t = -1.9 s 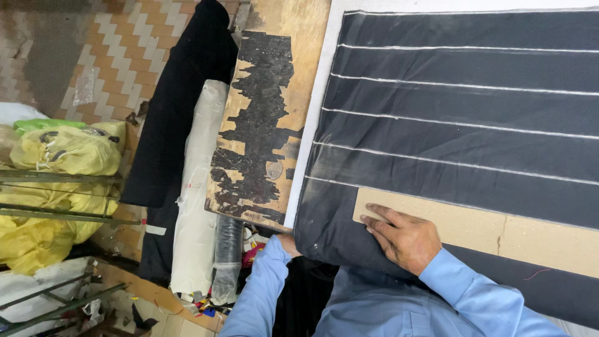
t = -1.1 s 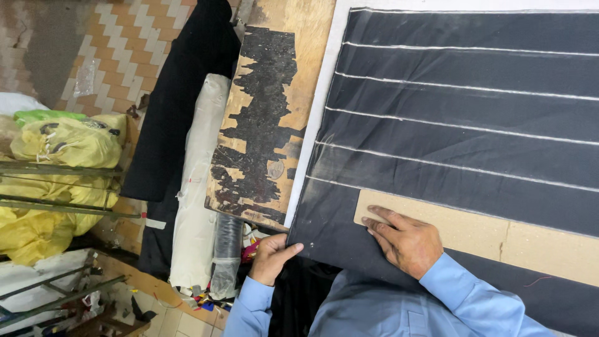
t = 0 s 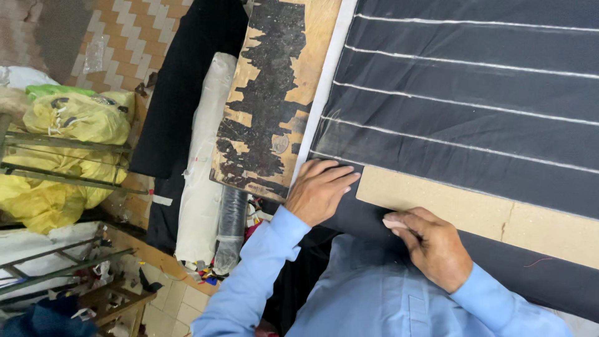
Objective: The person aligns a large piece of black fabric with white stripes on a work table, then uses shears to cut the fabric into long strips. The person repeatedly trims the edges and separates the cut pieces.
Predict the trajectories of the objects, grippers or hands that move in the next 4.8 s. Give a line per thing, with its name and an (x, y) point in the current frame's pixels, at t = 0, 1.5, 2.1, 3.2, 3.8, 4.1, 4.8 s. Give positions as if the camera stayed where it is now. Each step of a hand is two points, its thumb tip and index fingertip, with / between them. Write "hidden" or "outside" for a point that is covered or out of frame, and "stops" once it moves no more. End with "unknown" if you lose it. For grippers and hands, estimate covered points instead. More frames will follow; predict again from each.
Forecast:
black fabric with white chalk stripes: (468, 117) (497, 114) stops
long cardboard template strip: (507, 221) outside outside (483, 218) (459, 224) (453, 224) (498, 199)
pink tailor's chalk: (395, 224) outside hidden hidden (369, 208) (314, 191) hidden
left hand: (345, 190)/(354, 176) (368, 183)/(380, 171) (375, 193)/(373, 178) (327, 187)/(327, 171) (310, 186)/(330, 170) (305, 182)/(309, 144) (443, 237)/(450, 226)
right hand: (396, 233)/(388, 218) outside outside unknown

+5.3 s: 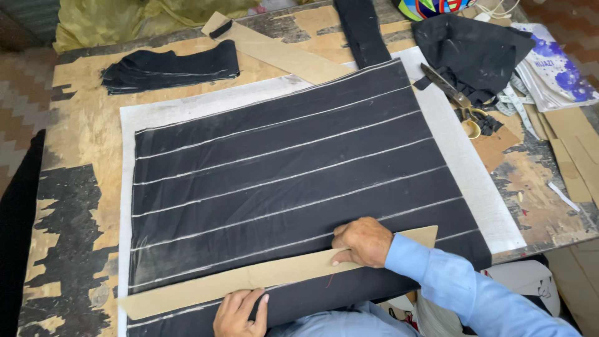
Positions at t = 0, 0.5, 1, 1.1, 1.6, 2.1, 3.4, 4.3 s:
black fabric with white chalk stripes: (295, 197) (295, 197) (295, 197) (295, 197) (295, 197) (320, 197) (250, 206) (244, 208)
long cardboard template strip: (281, 272) outside outside outside (503, 160) stops
left hand: (263, 297)/(259, 289) (254, 292)/(246, 283) (257, 293)/(248, 282) (257, 293)/(249, 282) (187, 305)/(158, 303) outside outside outside
right hand: (338, 263)/(344, 248) outside (558, 216)/(561, 202) (545, 212)/(554, 203) (476, 172)/(485, 174) (387, 255)/(392, 248) (162, 311)/(134, 316) (135, 321)/(130, 320)

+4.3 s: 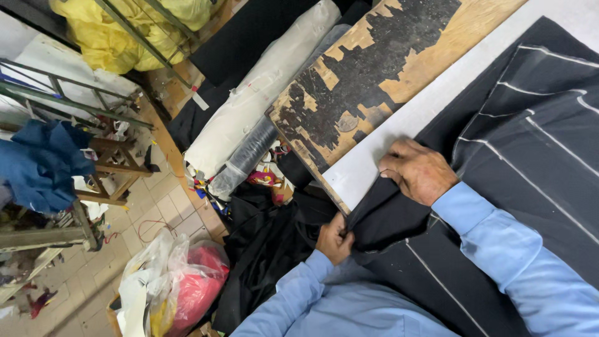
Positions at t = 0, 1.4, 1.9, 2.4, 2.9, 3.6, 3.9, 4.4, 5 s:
black fabric with white chalk stripes: (524, 178) (499, 181) (499, 169) outside outside outside stops
left hand: (351, 232)/(351, 212) (344, 202)/(341, 198) (334, 185)/(329, 182) (408, 178)/(403, 150) (418, 160)/(414, 137) (523, 258)/(557, 213) (578, 158)/(594, 95) (583, 143)/(582, 68) (590, 153)/(584, 72)
right hand: (386, 175)/(386, 172) (526, 41)/(533, 35) (568, 16)/(580, 9) (579, 313)/(598, 306) outside outside outside outside outside

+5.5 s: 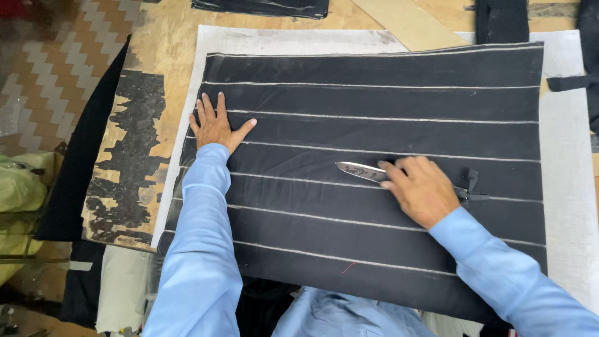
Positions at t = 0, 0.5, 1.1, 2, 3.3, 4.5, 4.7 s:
black fabric with white chalk stripes: (365, 173) (365, 173) (354, 185) (365, 190) (374, 178) (367, 176) (358, 176)
brass-handled tailor's shears: (384, 176) (412, 176) outside outside (529, 268) (469, 266) (441, 263)
left hand: (255, 123)/(217, 94) (400, 278)/(358, 238) (525, 310)/(506, 286) (518, 290)/(513, 299) (515, 305)/(510, 306) outside outside
right hand: (386, 188)/(383, 166) (421, 196)/(425, 185) outside outside (558, 298)/(582, 293) (486, 281)/(510, 275) (460, 274)/(483, 269)

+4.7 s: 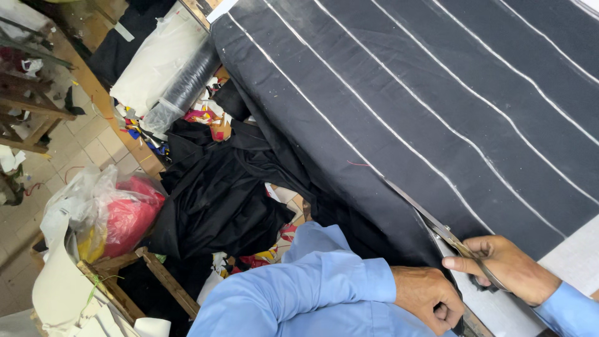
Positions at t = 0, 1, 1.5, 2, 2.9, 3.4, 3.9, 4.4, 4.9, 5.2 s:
black fabric with white chalk stripes: (440, 117) (405, 93) (389, 80) (389, 69) (363, 42) (357, 35) (353, 27) (347, 20) (342, 19) (338, 17)
brass-handled tailor's shears: (449, 239) (404, 207) (387, 188) (374, 172) (336, 131) (319, 115) (307, 100) (291, 80) (281, 70) (273, 64)
left hand: (442, 332)/(438, 326) (350, 197)/(336, 210) (343, 185)/(336, 197) (343, 184)/(336, 195) (305, 139)/(303, 152) (298, 131)/(299, 144) (295, 127)/(302, 140) (293, 126)/(300, 140) (289, 122)/(303, 128) (287, 121)/(304, 125)
right hand: (447, 263)/(471, 275) (398, 225)/(418, 240) (382, 208)/(404, 220) (367, 190)/(388, 201) (328, 151)/(347, 161) (312, 134)/(330, 143) (302, 115)/(319, 127) (290, 95)/(307, 111) (279, 83)/(294, 97) (267, 76)/(286, 88)

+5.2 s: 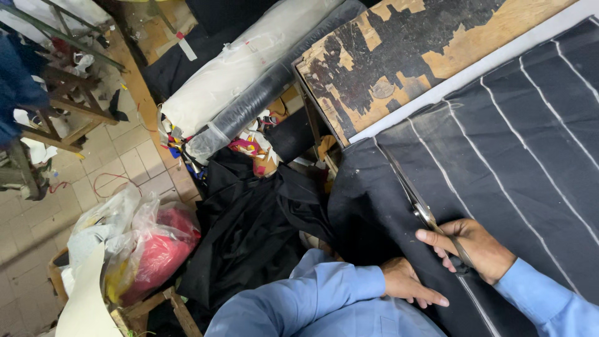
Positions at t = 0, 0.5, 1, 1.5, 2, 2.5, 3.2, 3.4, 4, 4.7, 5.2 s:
black fabric with white chalk stripes: (510, 173) (512, 172) (522, 167) outside outside outside outside outside outside outside outside
brass-handled tailor's shears: (424, 213) (410, 190) (406, 182) (503, 261) (502, 290) (494, 314) outside outside outside outside outside
large plain black fabric piece: hidden hidden (368, 230) (337, 246) (243, 214) outside (488, 55) stops
left hand: (445, 305)/(440, 283) (444, 305)/(434, 290) (447, 303)/(429, 305) (334, 278)/(332, 277) (8, 139)/(3, 122) outside (518, 207)/(538, 185) outside outside outside outside
right hand: (418, 230)/(437, 248) (404, 207)/(421, 225) (402, 204)/(419, 218) (487, 286)/(494, 301) (489, 320)/(490, 325) (475, 336)/outside outside outside outside outside outside

